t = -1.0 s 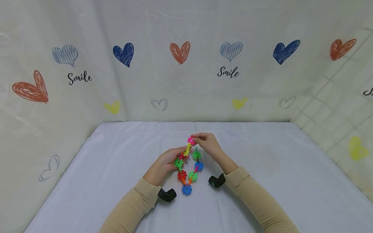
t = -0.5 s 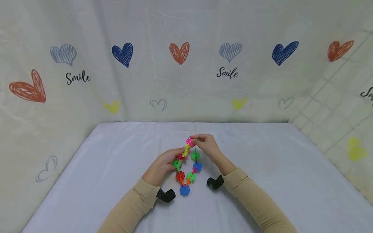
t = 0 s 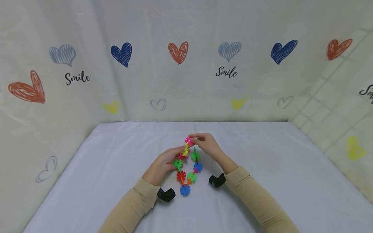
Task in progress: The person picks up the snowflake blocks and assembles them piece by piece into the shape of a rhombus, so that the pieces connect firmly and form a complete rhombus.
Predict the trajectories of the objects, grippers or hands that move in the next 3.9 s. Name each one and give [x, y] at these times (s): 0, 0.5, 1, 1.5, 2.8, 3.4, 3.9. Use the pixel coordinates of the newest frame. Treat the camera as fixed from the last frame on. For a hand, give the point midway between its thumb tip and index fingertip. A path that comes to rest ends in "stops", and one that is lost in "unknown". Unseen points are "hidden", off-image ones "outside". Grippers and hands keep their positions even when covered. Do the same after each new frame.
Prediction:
rhombus of colorful snowflake blocks: [188, 167] [188, 167] [188, 167] [188, 167] [189, 169] [194, 168] [197, 160]
right hand: [195, 138] [200, 150] [199, 151] [196, 150] [194, 150] [199, 148] [204, 142]

